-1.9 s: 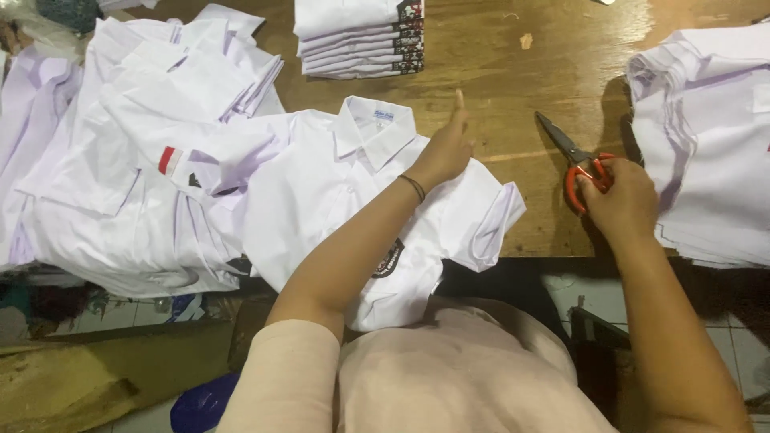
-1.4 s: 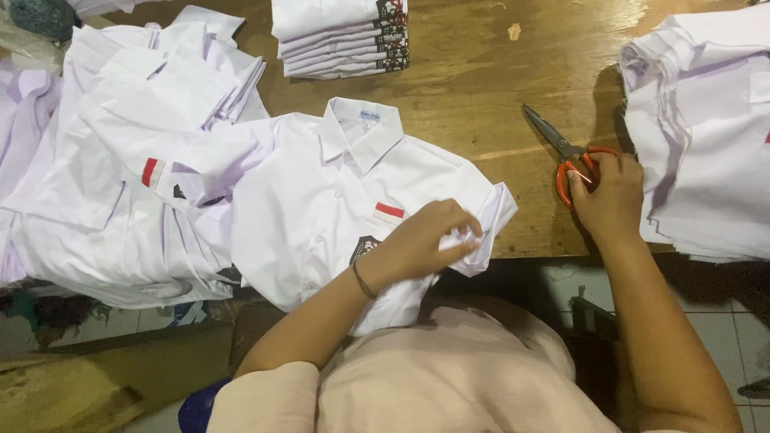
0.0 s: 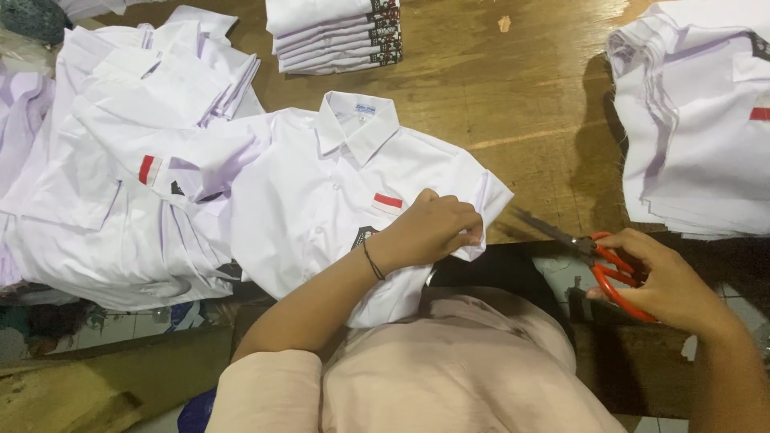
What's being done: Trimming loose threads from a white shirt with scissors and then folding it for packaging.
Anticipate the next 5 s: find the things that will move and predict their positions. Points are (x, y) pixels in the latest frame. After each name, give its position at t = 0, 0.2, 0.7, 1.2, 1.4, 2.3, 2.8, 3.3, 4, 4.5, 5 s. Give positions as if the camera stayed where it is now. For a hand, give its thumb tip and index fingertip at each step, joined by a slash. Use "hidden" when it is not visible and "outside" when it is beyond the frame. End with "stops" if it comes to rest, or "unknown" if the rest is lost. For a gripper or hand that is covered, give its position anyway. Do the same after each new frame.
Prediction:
orange-handled scissors: (586, 248) (579, 257) (569, 251) (564, 243) (573, 241) (557, 248) (564, 251) (565, 253) (566, 252) (568, 243) (539, 241)
left hand: (475, 237)/(469, 245) (479, 225)/(467, 233) (472, 225)/(468, 230) (473, 207)/(470, 211) (470, 251)/(468, 212) (467, 237)/(466, 238) (461, 233)/(469, 238) (461, 233)/(469, 238) (465, 233)/(464, 237) (460, 228)/(466, 234) (468, 230)/(458, 232)
right hand: (590, 299)/(591, 256) (592, 305)/(588, 256) (580, 290)/(608, 273) (575, 283)/(593, 263) (586, 282)/(579, 241) (566, 293)/(566, 257) (576, 295)/(582, 264) (583, 282)/(583, 261) (585, 277)/(577, 251) (583, 275)/(577, 251) (557, 275)/(554, 240)

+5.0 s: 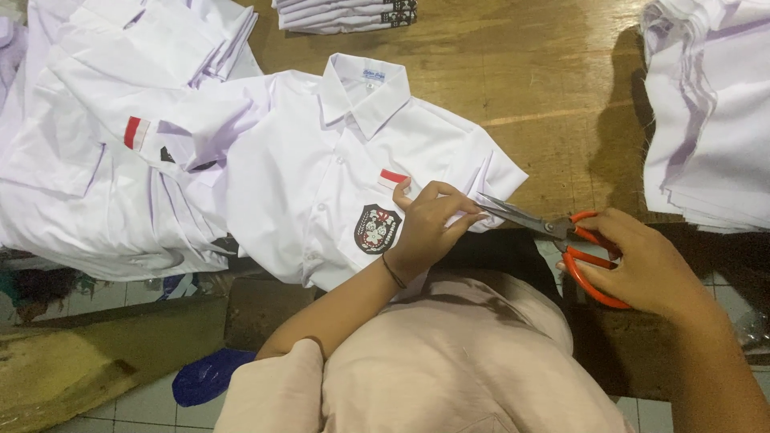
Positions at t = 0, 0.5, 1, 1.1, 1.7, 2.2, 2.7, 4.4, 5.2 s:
orange-handled scissors: (561, 230) (561, 231) (562, 232) (565, 228) (593, 122) (602, 100) (653, 129) stops
white short-sleeved shirt with badge: (349, 188) (349, 187) (349, 188) (348, 187) (352, 187) (358, 185) (363, 192) outside (446, 119)
left hand: (484, 214)/(472, 216) (483, 216)/(465, 221) (479, 216)/(465, 225) (483, 217)/(466, 221) (484, 259)/(490, 250) (474, 253)/(486, 248) (310, 78)/(303, 51) outside (301, 178)/(266, 163)
right hand: (573, 264)/(573, 228) (576, 265)/(574, 233) (579, 262)/(580, 237) (579, 258)/(583, 233) (585, 140)/(603, 127) (588, 126)/(610, 111) (480, 161)/(497, 142) (605, 271)/(678, 272) (405, 242)/(400, 243)

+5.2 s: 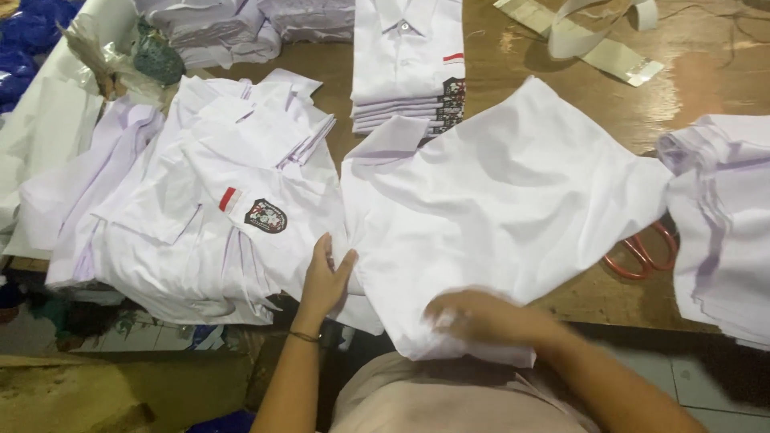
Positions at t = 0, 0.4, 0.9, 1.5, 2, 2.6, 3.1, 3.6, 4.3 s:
white short-sleeved shirt with badge: (481, 216) (478, 222) (435, 210) (448, 211) (452, 233) (439, 220) (444, 204) stops
left hand: (356, 251)/(327, 235) (346, 242)/(331, 208) (301, 185)/(267, 154) (338, 321)/(307, 316) (333, 370)/(338, 363) (318, 325)/(335, 317) (323, 241)/(328, 228) (313, 285)/(301, 274) (299, 271)/(298, 274)
right hand: (440, 317)/(435, 317) (634, 219)/(659, 209) (604, 208)/(596, 211) (621, 268)/(624, 285) (650, 301)/(638, 292) (632, 253)/(634, 248) (593, 217)/(601, 222) (601, 207)/(609, 208) (596, 202)/(605, 204)

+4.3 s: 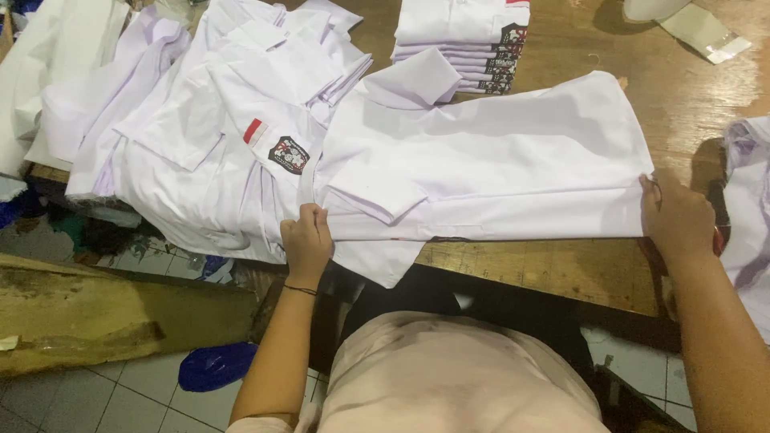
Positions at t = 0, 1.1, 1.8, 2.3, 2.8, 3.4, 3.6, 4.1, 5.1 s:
white short-sleeved shirt with badge: (479, 164) (484, 161) (482, 162) (478, 165) (472, 163) (462, 156) (459, 156) stops
left hand: (322, 213)/(320, 217) (338, 182)/(341, 168) (335, 192)/(328, 182) (328, 211)/(325, 213) (347, 222)/(333, 216) (351, 220)/(354, 203) (351, 221)/(352, 206) (354, 224)/(347, 203) (361, 222)/(365, 203)
right hand: (648, 183)/(657, 187) (652, 180)/(661, 186) (638, 179)/(655, 187) (636, 183)/(656, 189) (378, 237)/(375, 202) (391, 200)/(394, 198) (399, 189)/(404, 201) (354, 196)/(356, 189) (373, 214)/(378, 195)

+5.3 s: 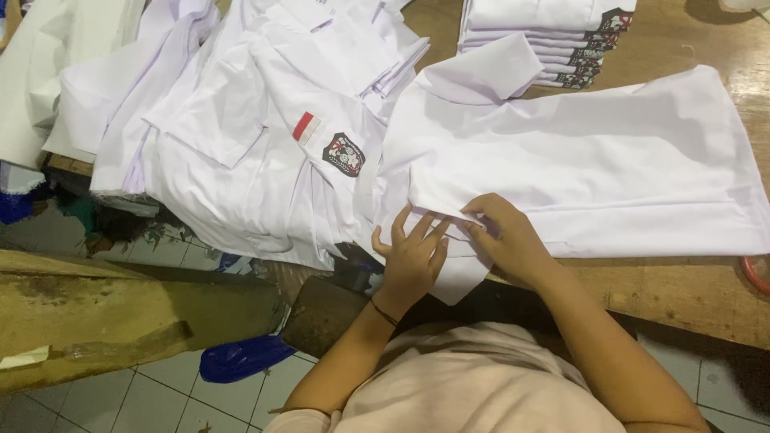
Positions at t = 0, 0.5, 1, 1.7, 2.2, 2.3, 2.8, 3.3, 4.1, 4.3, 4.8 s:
left hand: (443, 240)/(446, 224) (442, 241)/(446, 228) (437, 243)/(436, 233) (424, 237)/(415, 242) (437, 221)/(436, 218) (439, 225)/(438, 222) (406, 192)/(407, 198) (389, 240)/(395, 232) (430, 269)/(411, 226) (436, 274)/(413, 229) (438, 268)/(413, 228)
right hand: (467, 226)/(464, 211) (469, 226)/(465, 213) (469, 229)/(464, 215) (462, 234)/(457, 226) (460, 241)/(454, 234) (458, 241)/(453, 236) (464, 227)/(461, 226) (512, 133)/(512, 125) (414, 229)/(404, 196) (469, 172)/(476, 139) (593, 202)/(592, 174)

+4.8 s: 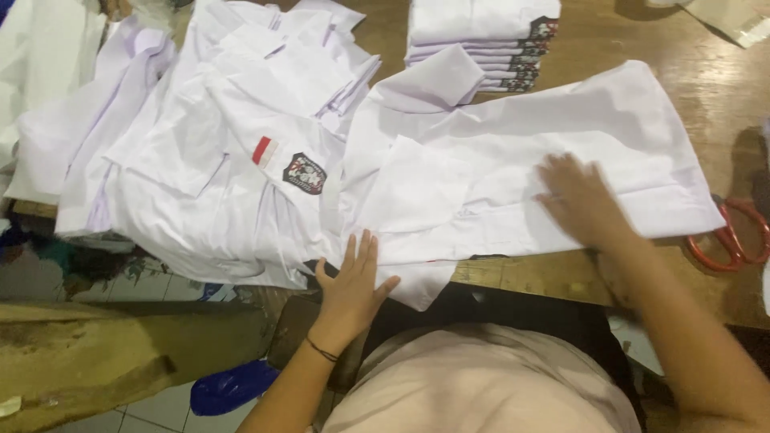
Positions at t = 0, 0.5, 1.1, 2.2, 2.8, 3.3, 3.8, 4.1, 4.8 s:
left hand: (399, 275)/(374, 239) (372, 237)/(360, 206) (379, 198)/(373, 166) (362, 203)/(388, 207) (422, 238)/(427, 215) (365, 107)/(349, 100) (368, 99)/(363, 112) (377, 92)/(369, 100) (381, 109)/(352, 102)
right hand: (545, 197)/(542, 171) (672, 189)/(676, 168) (453, 189)/(468, 149) (463, 228)/(450, 208) (501, 214)/(488, 206) (679, 66)/(678, 79) (667, 76)/(669, 71) (659, 54)/(676, 74) (650, 74)/(649, 53)

